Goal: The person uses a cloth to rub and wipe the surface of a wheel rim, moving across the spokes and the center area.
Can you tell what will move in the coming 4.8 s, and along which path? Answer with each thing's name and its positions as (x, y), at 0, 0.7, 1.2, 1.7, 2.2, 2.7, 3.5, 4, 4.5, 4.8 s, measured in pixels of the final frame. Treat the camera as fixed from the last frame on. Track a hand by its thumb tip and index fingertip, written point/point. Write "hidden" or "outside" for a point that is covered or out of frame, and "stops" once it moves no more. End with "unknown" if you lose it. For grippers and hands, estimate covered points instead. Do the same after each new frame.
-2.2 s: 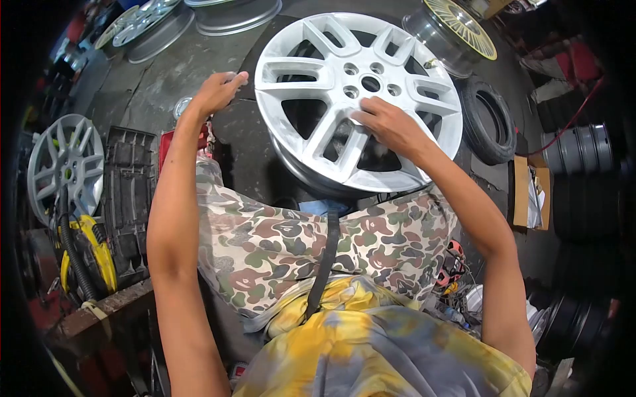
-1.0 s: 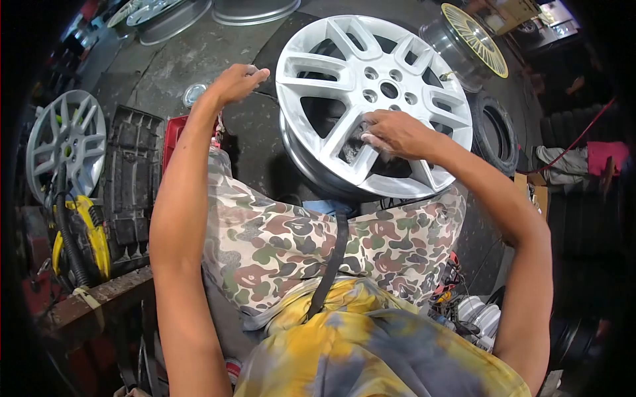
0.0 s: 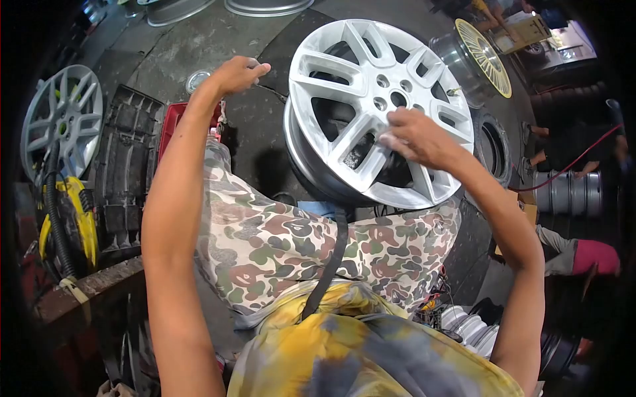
small gray sanding cloth: (384, 135) (378, 141) (367, 172) (362, 167) (395, 143) (413, 148) (466, 187) (451, 183) (460, 162) (466, 164)
left hand: (270, 65)/(257, 77) (270, 68)/(257, 80) (264, 70)/(254, 82) (266, 74)/(256, 85) (268, 75)/(259, 85) (280, 63)/(270, 68) (339, 83)/(318, 83) (357, 93)/(316, 86) (340, 117)/(319, 102) (325, 124)/(317, 104)
right hand: (388, 141)/(393, 140) (379, 147)/(385, 145) (375, 175)/(375, 168) (359, 175)/(367, 174) (395, 160)/(394, 141) (415, 162)/(413, 147) (474, 181)/(464, 180) (451, 175)/(443, 182) (463, 155)/(455, 162) (470, 158)/(465, 165)

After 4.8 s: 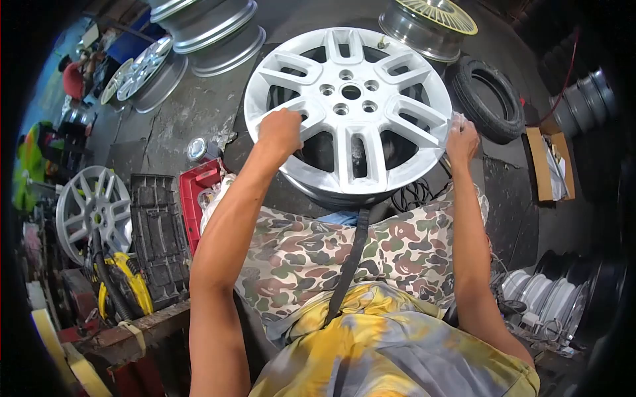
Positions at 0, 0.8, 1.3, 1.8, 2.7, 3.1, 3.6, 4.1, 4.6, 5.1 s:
small gray sanding cloth: (455, 122) (343, 124) (340, 124) (356, 98) (292, 137) (279, 138) (309, 132) (339, 121) (370, 76) (356, 140)
left hand: (302, 146)/(288, 132) (229, 103)/(233, 112) (231, 109)/(231, 119) (230, 112)/(230, 122) (235, 116)/(235, 124) (242, 115)/(239, 124) (243, 115)/(239, 124) (229, 118)/(228, 126) (228, 120)/(225, 130) (235, 121)/(231, 129)
right hand: (455, 114)/(456, 124) (350, 134)/(346, 127) (337, 125)/(342, 122) (345, 107)/(347, 100) (292, 145)/(300, 134) (280, 146)/(287, 136) (311, 139)/(314, 126) (339, 128)/(342, 115) (363, 90)/(374, 81) (361, 147)/(351, 132)

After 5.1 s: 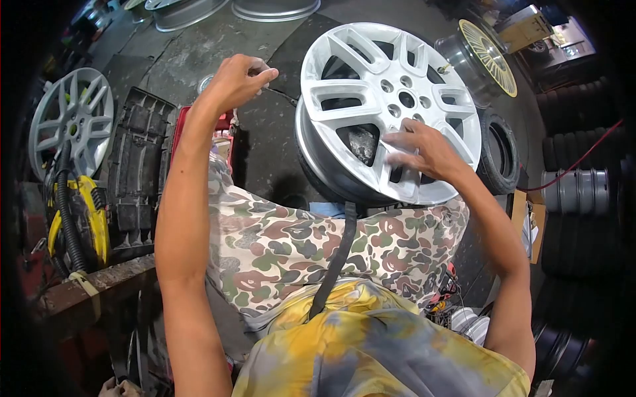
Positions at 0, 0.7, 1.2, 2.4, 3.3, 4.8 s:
small gray sanding cloth: (392, 147) (372, 157) (395, 115) (320, 133) (323, 127) (403, 170)
left hand: (275, 72)/(263, 78) (273, 75)/(260, 82) (273, 74)/(262, 80) (288, 81)/(274, 86) (286, 75)/(272, 81) (268, 80)/(257, 87)
right hand: (394, 157)/(388, 136) (380, 175)/(390, 173) (396, 128)/(396, 122) (326, 157)/(323, 132) (325, 150)/(322, 129) (409, 186)/(401, 166)

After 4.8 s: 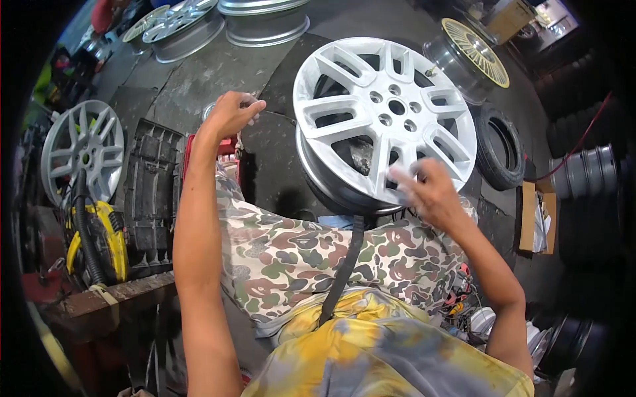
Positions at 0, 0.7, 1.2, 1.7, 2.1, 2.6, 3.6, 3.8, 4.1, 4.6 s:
small gray sanding cloth: (397, 176) (465, 184) (466, 177) (471, 154) (356, 102) (376, 103) (326, 147) (337, 145) (378, 91) (348, 65)
left hand: (263, 105)/(255, 112) (334, 96)/(314, 97) (343, 100)/(314, 104) (325, 91)/(312, 102) (277, 82)/(267, 92) (253, 85)/(245, 96) (272, 95)/(262, 104) (288, 90)/(277, 95) (306, 72)/(298, 84) (302, 68)/(299, 86)
right hand: (406, 190)/(395, 172) (474, 181)/(460, 181) (465, 167)/(456, 181) (470, 151)/(468, 149) (369, 116)/(354, 100) (399, 116)/(374, 100) (334, 168)/(330, 148) (344, 163)/(340, 147) (376, 100)/(373, 87) (350, 79)/(348, 68)

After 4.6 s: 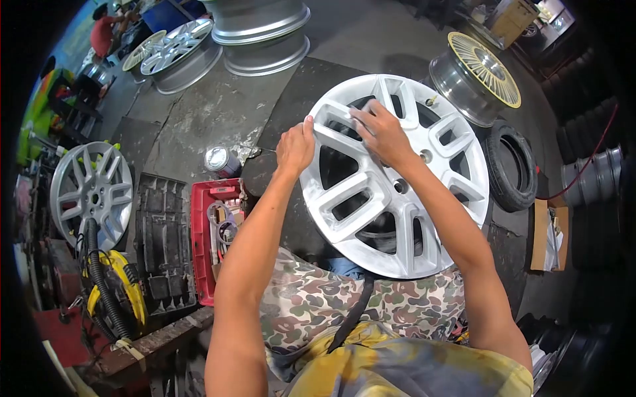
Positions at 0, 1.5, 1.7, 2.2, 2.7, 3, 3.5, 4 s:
small gray sanding cloth: (356, 114) (328, 112) (327, 105) (331, 108) (320, 108) (326, 121) (400, 146) (351, 85)
right hand: (359, 130)/(356, 116) (333, 118)/(331, 111) (330, 116)/(325, 106) (342, 116)/(335, 108) (322, 114)/(320, 108) (324, 124)/(328, 124) (393, 147)/(393, 139) (352, 92)/(351, 89)

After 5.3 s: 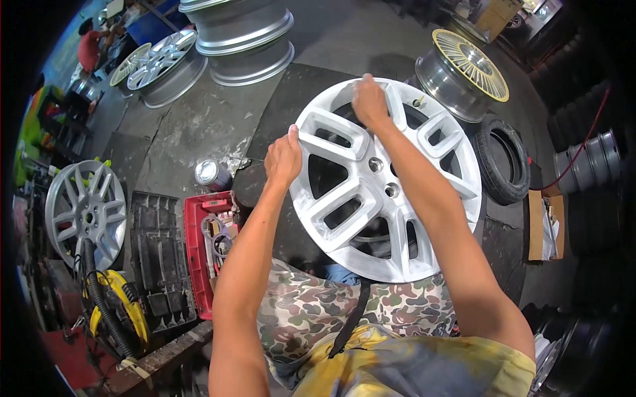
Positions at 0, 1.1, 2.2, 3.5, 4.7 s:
small gray sanding cloth: (358, 87) (357, 89) (357, 83) (476, 180) (466, 213)
left hand: (294, 126)/(294, 143) (294, 129)/(295, 145) (293, 127)/(294, 143) (296, 127)/(291, 138) (296, 115)/(284, 116)
right hand: (361, 90)/(359, 90) (354, 92)/(357, 92) (352, 89)/(354, 90) (473, 181)/(473, 179) (468, 216)/(467, 210)

